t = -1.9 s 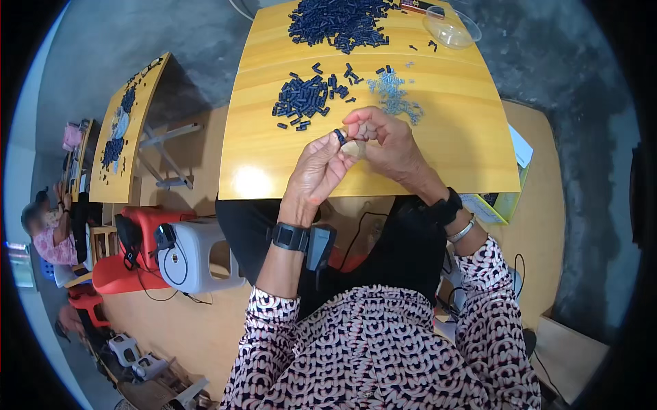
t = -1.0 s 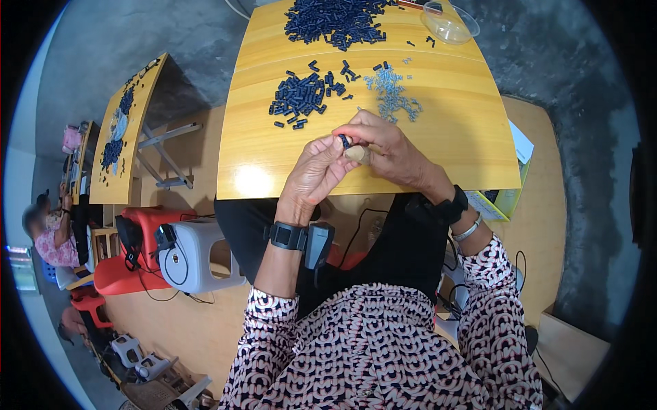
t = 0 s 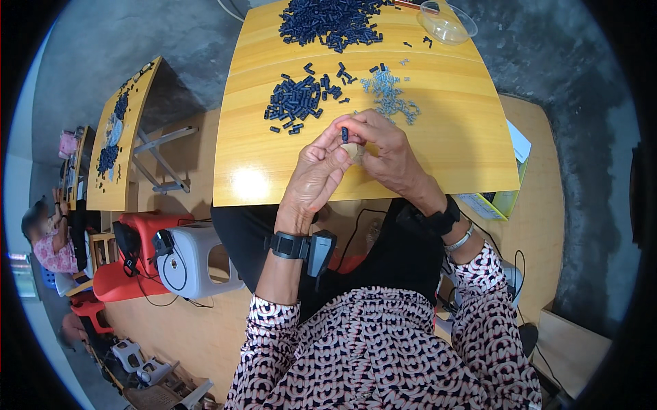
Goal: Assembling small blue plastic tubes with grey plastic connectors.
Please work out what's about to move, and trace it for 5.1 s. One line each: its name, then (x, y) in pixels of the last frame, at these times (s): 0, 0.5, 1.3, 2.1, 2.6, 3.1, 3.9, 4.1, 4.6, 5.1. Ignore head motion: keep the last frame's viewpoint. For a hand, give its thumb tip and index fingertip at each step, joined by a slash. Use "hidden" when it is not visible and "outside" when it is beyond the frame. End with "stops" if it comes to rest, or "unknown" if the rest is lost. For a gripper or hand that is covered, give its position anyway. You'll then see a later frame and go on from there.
dark blue plastic tube: (345, 134) (347, 137) (346, 137) (344, 136) (348, 141) (348, 144) (351, 146) (435, 103) hidden hidden
left hand: (347, 150)/(349, 119) (348, 152)/(353, 123) (343, 146)/(347, 120) (340, 137)/(347, 118) (342, 135)/(351, 128) (337, 137)/(346, 134) (333, 139)/(346, 135) (325, 136)/(342, 129) stops
right hand: (350, 147)/(342, 125) (363, 154)/(345, 127) (356, 152)/(348, 130) (354, 145)/(349, 137) (362, 154)/(361, 138) (366, 155)/(359, 140) (366, 155)/(360, 141) (447, 118)/(449, 104) (558, 150)/(562, 148) (517, 31)/(508, 19)

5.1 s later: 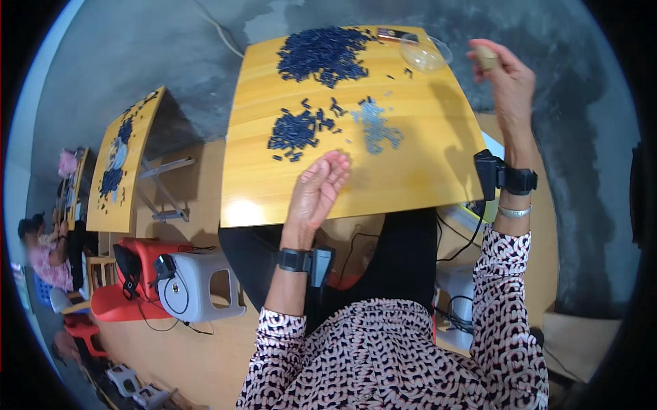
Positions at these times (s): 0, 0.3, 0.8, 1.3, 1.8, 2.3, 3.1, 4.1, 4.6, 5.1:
dark blue plastic tube: (361, 101) (361, 101) (361, 101) (361, 101) (344, 97) hidden hidden (333, 163) (332, 162) hidden
small dark blue plastic pin: (369, 99) (369, 99) (369, 99) (356, 103) (336, 166) stops
right hand: (480, 53)/(472, 44) (363, 79)/(360, 79) (376, 93)/(376, 92) (368, 98)/(367, 99) (354, 91)/(345, 92) (350, 100)/(348, 102) (349, 99)/(348, 101) (348, 166)/(334, 151) (349, 166)/(339, 157) (345, 165)/(335, 165)

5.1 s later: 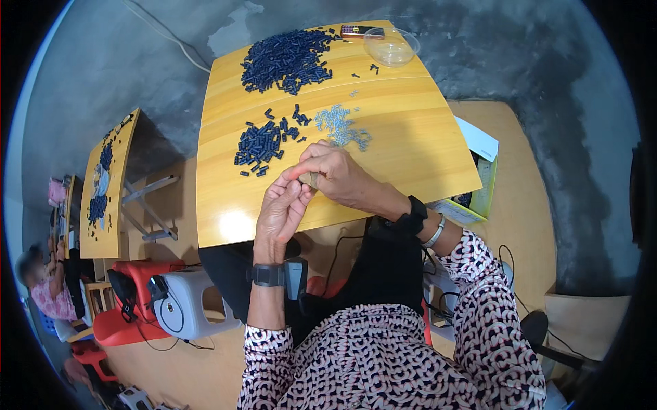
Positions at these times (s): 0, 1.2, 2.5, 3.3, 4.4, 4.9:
right hand: (310, 176)/(300, 176) (362, 101)/(360, 103) (364, 97)/(360, 97) (360, 99)/(354, 100) (309, 168)/(300, 162) (302, 180)/(291, 170)

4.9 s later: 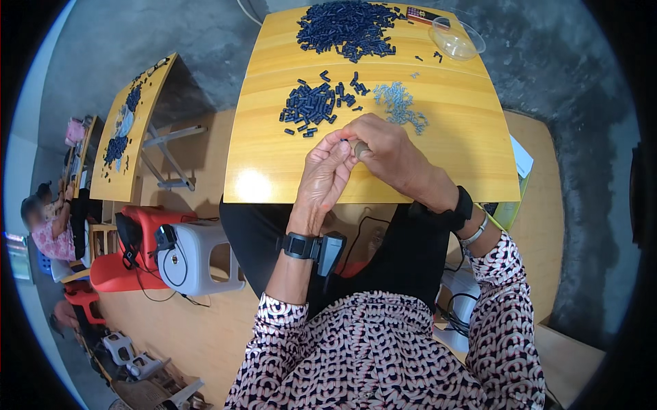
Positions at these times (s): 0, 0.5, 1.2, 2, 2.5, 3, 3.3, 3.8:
small grey plastic connector: hidden hidden (363, 143) (351, 143) (350, 142) (353, 142) (352, 141) (357, 145)
left hand: (346, 141)/(350, 130) (345, 143)/(351, 130) (344, 146)/(352, 134) (329, 139)/(333, 132) (337, 142)/(340, 135) (341, 144)/(343, 136) (342, 143)/(346, 135) (345, 144)/(351, 136)
right hand: (356, 150)/(348, 136) (368, 145)/(362, 138) (379, 147)/(374, 140) (359, 147)/(359, 141) stops

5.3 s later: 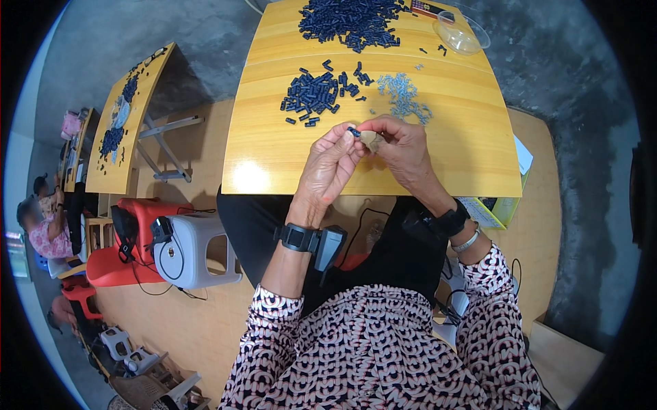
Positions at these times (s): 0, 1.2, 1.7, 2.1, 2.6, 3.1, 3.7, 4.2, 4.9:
small dark blue plastic pin: hidden hidden hidden hidden hidden hidden (376, 57) (395, 104) (361, 137)
small bunch of dark blue tubes: hidden hidden (359, 47) (363, 46) (358, 52) (333, 63) stops
right hand: (370, 140)/(360, 129) (389, 65)/(383, 66) (365, 74)/(360, 73) (384, 48)/(373, 46) (381, 52)/(366, 48) (384, 52)/(374, 54) (385, 55)/(381, 54) (403, 108)/(398, 102) (370, 145)/(368, 137)

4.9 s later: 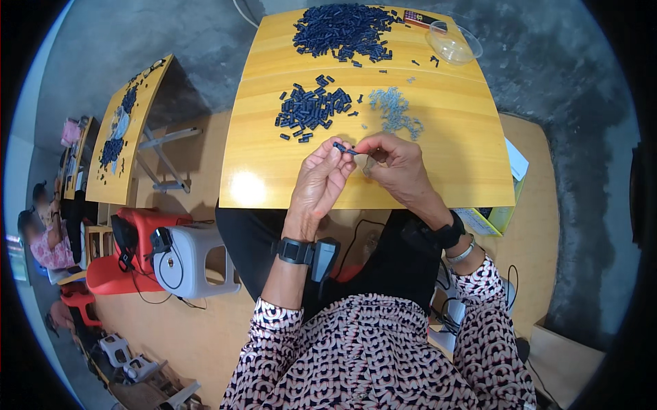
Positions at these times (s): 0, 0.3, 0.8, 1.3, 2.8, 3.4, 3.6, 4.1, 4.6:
dark blue plastic tube: (340, 148) (339, 146) (340, 146) (339, 145) (343, 148) (341, 147) (341, 148) (345, 152) (352, 159)
small dark blue plastic pin: (352, 152) (349, 152) (349, 151) (347, 149) (349, 153) (347, 151) (347, 152) (351, 158) (356, 165)
left hand: (337, 150)/(340, 141) (336, 150)/(339, 140) (336, 150)/(338, 140) (336, 148)/(339, 139) (339, 150)/(346, 143) (339, 148)/(345, 143) (338, 149)/(346, 144) (339, 152)/(348, 147) (346, 158)/(358, 152)

